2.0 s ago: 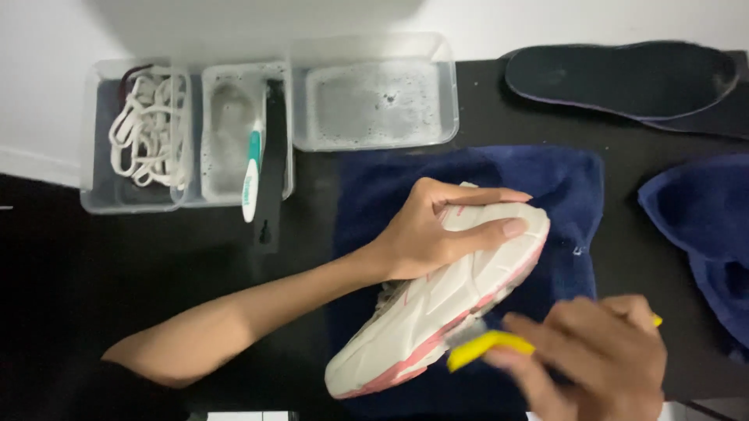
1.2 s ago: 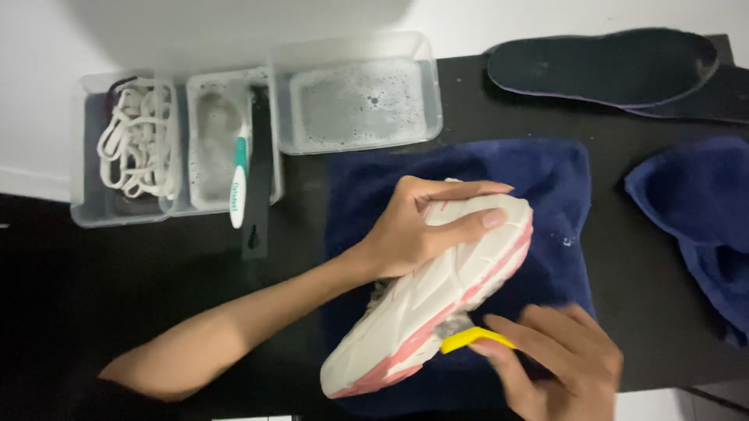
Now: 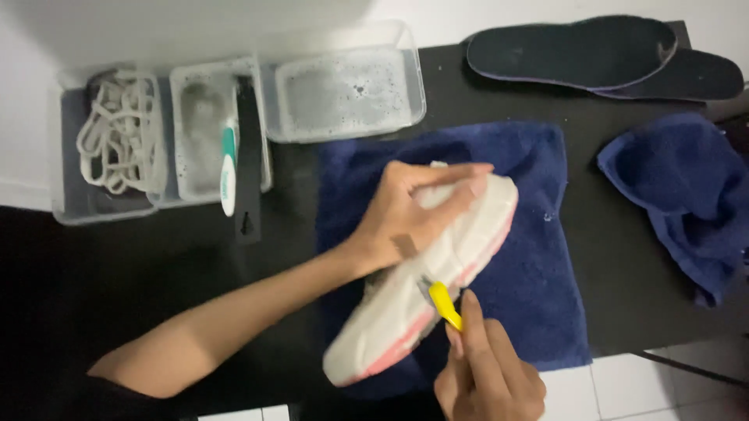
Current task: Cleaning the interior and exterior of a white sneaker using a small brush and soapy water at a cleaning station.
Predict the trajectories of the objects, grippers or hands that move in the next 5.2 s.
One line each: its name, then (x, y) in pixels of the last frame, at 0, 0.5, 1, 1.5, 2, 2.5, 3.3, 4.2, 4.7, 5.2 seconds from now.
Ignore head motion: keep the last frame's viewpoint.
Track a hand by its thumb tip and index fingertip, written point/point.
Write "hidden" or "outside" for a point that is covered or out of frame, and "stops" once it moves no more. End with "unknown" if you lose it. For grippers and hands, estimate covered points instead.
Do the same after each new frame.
small yellow brush: (452, 316) (453, 315) (465, 331) (440, 330) (445, 342) (448, 337) (435, 343) (428, 333) (425, 346) (441, 361)
right hand: (462, 330)/(471, 299) (469, 332)/(474, 302) (481, 330)/(476, 303) (470, 345)/(459, 316) (472, 361)/(458, 328) (492, 369)/(465, 323) (485, 367)/(454, 324) (443, 365)/(449, 325) (425, 372)/(445, 338) (435, 371)/(440, 325)

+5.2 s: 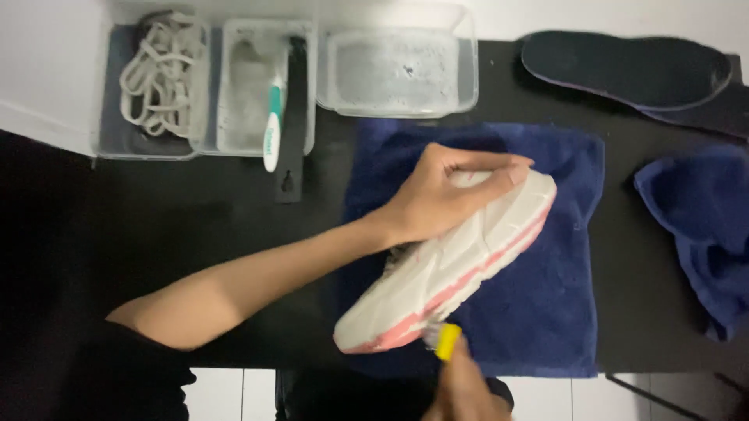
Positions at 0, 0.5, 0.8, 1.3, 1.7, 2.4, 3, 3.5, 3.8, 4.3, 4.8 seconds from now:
small yellow brush: (446, 349) (445, 315) (461, 319) (468, 307) (479, 298) (482, 340) (475, 352) (477, 352) (449, 349) (461, 355) (468, 341)
left hand: (520, 173)/(529, 160) (516, 173)/(524, 160) (519, 174)/(527, 163) (519, 175)/(527, 164) (519, 174)/(527, 163) (510, 161)/(525, 156) (515, 177)/(526, 163) stops
right hand: (438, 357)/(450, 314) (448, 352)/(461, 304) (455, 360)/(463, 315) (471, 340)/(477, 311) (484, 327)/(490, 300) (493, 343)/(488, 314) (446, 350)/(479, 355) (453, 364)/(475, 354) (423, 354)/(452, 356) (433, 357)/(463, 367) (443, 341)/(481, 367)

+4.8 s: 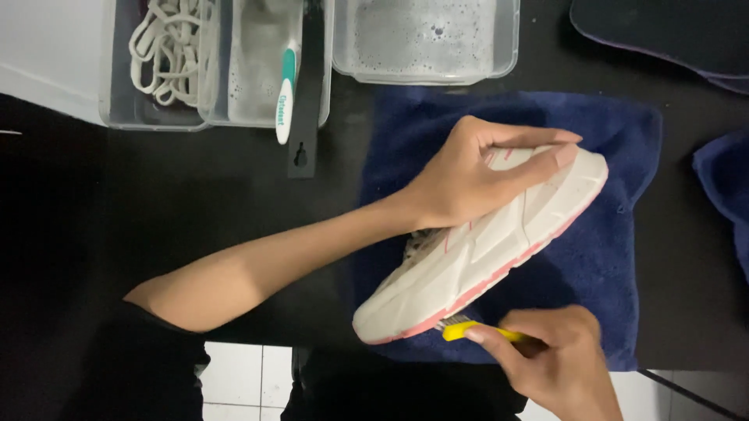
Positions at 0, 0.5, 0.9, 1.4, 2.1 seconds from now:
small yellow brush: (496, 333) (510, 331) (491, 338) (467, 338) (481, 362)
right hand: (470, 332)/(510, 361) (473, 335)/(515, 363) (450, 351)/(500, 365) (444, 353)/(488, 348) (453, 357)/(505, 362)

